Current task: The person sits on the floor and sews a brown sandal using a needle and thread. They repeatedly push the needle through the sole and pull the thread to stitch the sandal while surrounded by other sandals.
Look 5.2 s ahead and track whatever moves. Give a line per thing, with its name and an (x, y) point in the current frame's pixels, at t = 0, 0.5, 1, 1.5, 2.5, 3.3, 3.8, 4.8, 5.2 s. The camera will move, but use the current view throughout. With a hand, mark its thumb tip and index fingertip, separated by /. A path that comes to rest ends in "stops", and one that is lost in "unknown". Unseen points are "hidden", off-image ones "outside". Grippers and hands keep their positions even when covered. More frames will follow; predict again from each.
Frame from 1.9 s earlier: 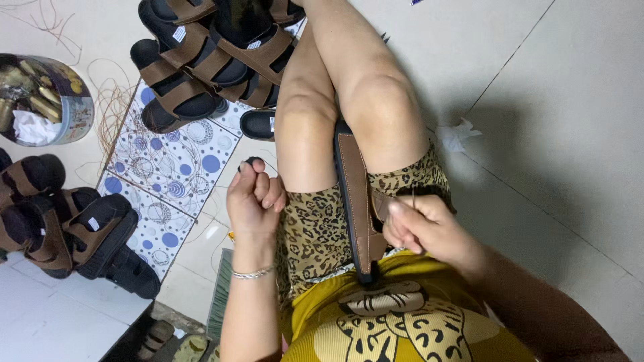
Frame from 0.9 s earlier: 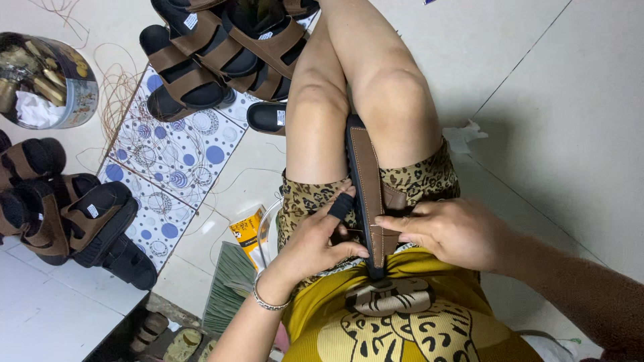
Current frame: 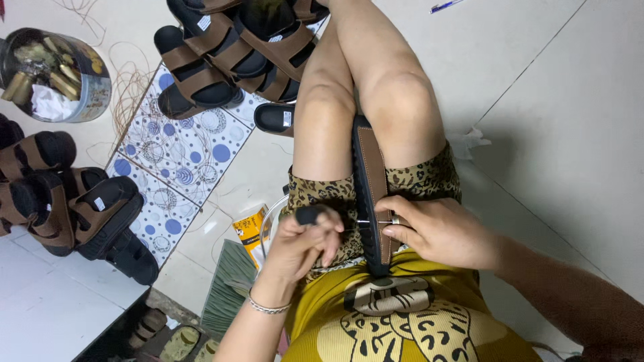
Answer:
brown sandal with black sole: (371, 193) (371, 196) (367, 191) (367, 187) (369, 197) (370, 196) (372, 177) stops
sewing awl needle: (388, 221) (469, 227) (421, 204) (420, 205) (423, 232) (476, 201) (408, 222) (473, 180) (400, 201)
brown sewing thread: (350, 225) (403, 233) (390, 218) (365, 223) (359, 211) (336, 209) hidden hidden hidden
left hand: (323, 229)/(330, 224) (331, 218)/(333, 206) (378, 237)/(374, 248) (396, 292)/(364, 288) (324, 182)/(345, 171) (230, 163)/(222, 163) (384, 256)/(358, 225) (368, 246)/(350, 187) (375, 234)/(353, 166)
right hand: (389, 227)/(378, 208) (453, 237)/(441, 235) (390, 213)/(387, 214) (392, 216)/(382, 225) (408, 232)/(392, 206) (460, 171)/(451, 159) (386, 223)/(384, 190) (456, 191)/(484, 138) (406, 223)/(384, 203)

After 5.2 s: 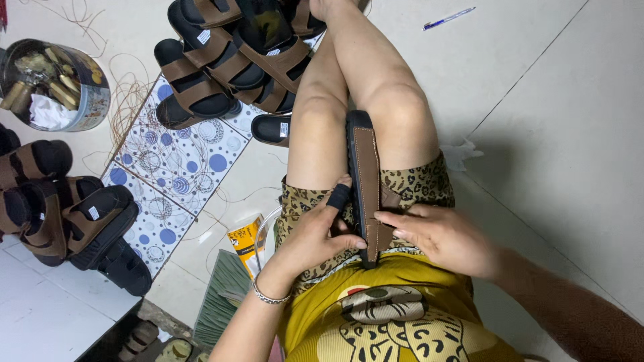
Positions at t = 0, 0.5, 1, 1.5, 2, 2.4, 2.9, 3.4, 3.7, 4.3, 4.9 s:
sewing awl needle: (394, 211) (392, 212) (376, 218) (381, 221) (414, 212) (459, 211) (416, 195) (395, 218) (414, 205) (424, 223) (414, 180)
brown sewing thread: hidden hidden hidden (355, 222) (361, 218) (383, 217) (388, 219) (351, 230) (371, 215) (359, 212) (409, 156)
left hand: (369, 244)/(348, 176) (367, 242)/(350, 181) (370, 241)/(349, 218) (350, 222)/(348, 219) (310, 211)/(304, 192) (292, 203)/(293, 200) (380, 250)/(376, 259) (337, 244)/(338, 251) (327, 208)/(329, 195) (310, 190)/(334, 181) (252, 152)/(262, 150)
right hand: (400, 232)/(378, 213) (410, 230)/(381, 216) (380, 221)/(365, 206) (387, 228)/(374, 207) (428, 225)/(393, 214) (441, 224)/(425, 188) (396, 202)/(390, 207) (375, 223)/(357, 217) (395, 195)/(402, 217) (408, 229)/(401, 191) (395, 179)/(399, 217)

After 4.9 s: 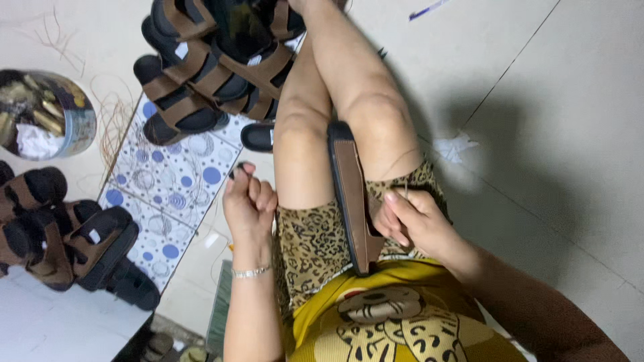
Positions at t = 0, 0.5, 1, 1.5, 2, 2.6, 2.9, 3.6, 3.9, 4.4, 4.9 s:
sewing awl needle: (406, 193) (387, 212) (386, 217) (388, 219) (369, 223) (417, 215) (422, 218) (383, 238) (536, 125) (408, 244) (405, 185)
brown sewing thread: (401, 166) (340, 231) hidden hidden hidden (372, 228) (381, 225) (354, 246) (364, 219) (336, 209) (375, 180)
left hand: (241, 171)/(250, 170) (319, 220)/(299, 192) (360, 250)/(340, 185) (364, 248)/(346, 191) (360, 250)/(340, 203) (350, 232)/(346, 216) (313, 225)/(301, 211) (347, 280)/(344, 279) (326, 235)/(331, 238) (301, 186)/(318, 201) (234, 146)/(250, 145)
right hand: (387, 193)/(394, 231) (399, 234)/(377, 216) (396, 231)/(373, 220) (407, 238)/(379, 226) (371, 224)/(356, 205) (425, 229)/(400, 215) (408, 229)/(393, 220) (361, 245)/(348, 233) (495, 130)/(491, 124) (401, 247)/(389, 235) (387, 183)/(399, 221)

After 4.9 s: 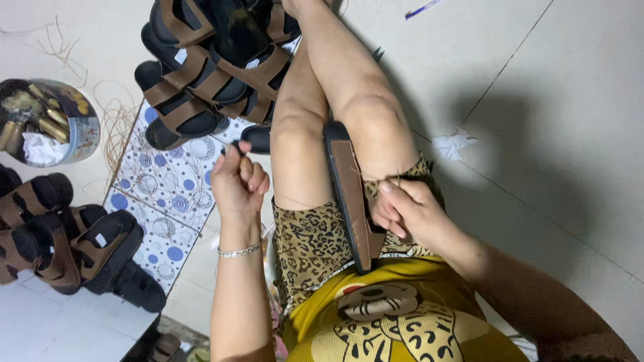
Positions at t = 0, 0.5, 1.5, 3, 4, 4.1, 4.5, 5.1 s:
brown sandal with black sole: (351, 198) (352, 199) (350, 197) (356, 206) (356, 202) (356, 202) (353, 204) (360, 209)
sewing awl needle: (399, 183) (388, 208) (361, 214) (412, 216) (480, 166) (412, 210) (399, 223) (402, 201)
brown sewing thread: (370, 179) (337, 221) (336, 225) (327, 221) (357, 214) (359, 219) (344, 221) (359, 249)
left hand: (232, 148)/(247, 146) (309, 210)/(288, 181) (355, 240)/(333, 193) (186, 228)/(156, 217) (287, 223)/(293, 209) (337, 243)/(321, 261) (359, 245)/(322, 244) (368, 269)/(340, 291)
right hand: (381, 182)/(393, 218) (397, 223)/(376, 210) (364, 214)/(358, 201) (389, 222)/(393, 238) (448, 154)/(451, 145) (392, 212)/(384, 189) (377, 229)/(387, 230) (385, 188)/(393, 213)

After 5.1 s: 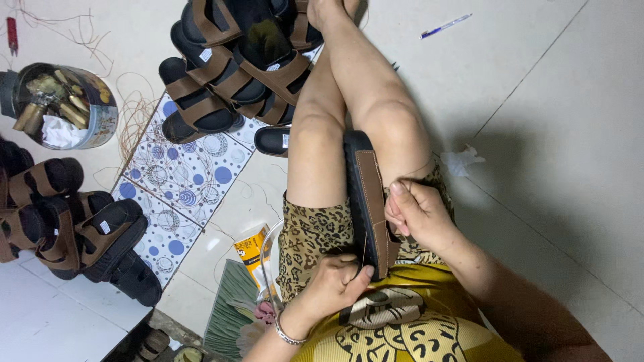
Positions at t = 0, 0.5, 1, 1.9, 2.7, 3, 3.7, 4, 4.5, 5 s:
brown sandal with black sole: (369, 205) (369, 200) (383, 207) (384, 238) (351, 226) (349, 230) (353, 228) (348, 235) (348, 225) (343, 216)
sewing awl needle: (411, 201) (419, 232) (420, 235) hidden (389, 256) (387, 264) (448, 241) (408, 240) (380, 239) (358, 239)
brown sewing thread: (364, 246) (339, 215) (359, 188) (343, 205) hidden hidden hidden hidden hidden (330, 250)
left hand: (371, 269)/(343, 289) (145, 240)/(164, 238) (53, 275)/(55, 277) (127, 265)/(118, 260) (366, 296)/(334, 219) (360, 292)/(330, 219) (363, 306)/(340, 239) (346, 287)/(322, 208) (352, 283)/(334, 201) (349, 270)/(322, 200)
right hand: (395, 187)/(400, 213) (396, 235)/(387, 223) (405, 231)/(404, 250) (389, 270)/(396, 278) (374, 265)/(379, 262) (367, 272)/(353, 254) (423, 240)/(414, 242) (408, 253)/(383, 226) (398, 252)/(361, 239) (367, 248)/(359, 228)

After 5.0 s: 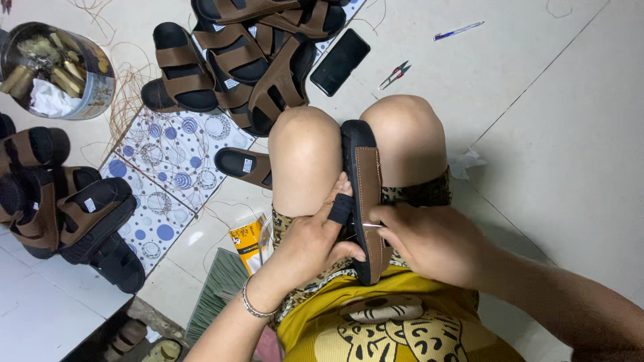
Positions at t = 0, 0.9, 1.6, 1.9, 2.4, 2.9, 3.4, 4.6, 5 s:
brown sandal with black sole: (363, 202) (375, 208) (374, 198) (370, 203) (372, 206) (370, 204) (372, 203) (366, 201) (374, 207)
sewing awl needle: (376, 226) (498, 217) (445, 221) (426, 239) (585, 150) (423, 239) (490, 169) (368, 216) (393, 224)
brown sewing thread: (348, 235) (387, 229) (344, 222) (346, 231) (367, 232) (330, 197) (326, 207) (350, 225) (360, 230)
left hand: (366, 257)/(345, 183) (345, 231)/(344, 216) (391, 253)/(391, 265) (403, 299)/(373, 301) (337, 276)/(339, 289) (267, 141)/(269, 122) (221, 160)/(207, 160) (368, 246)/(351, 180) (337, 231)/(345, 225)
right hand: (385, 237)/(379, 216) (483, 225)/(451, 192) (413, 230)/(411, 239) (395, 245)/(379, 243) (568, 144)/(560, 134) (405, 256)/(394, 259) (469, 180)/(464, 148) (391, 221)/(372, 200) (390, 236)/(386, 204)

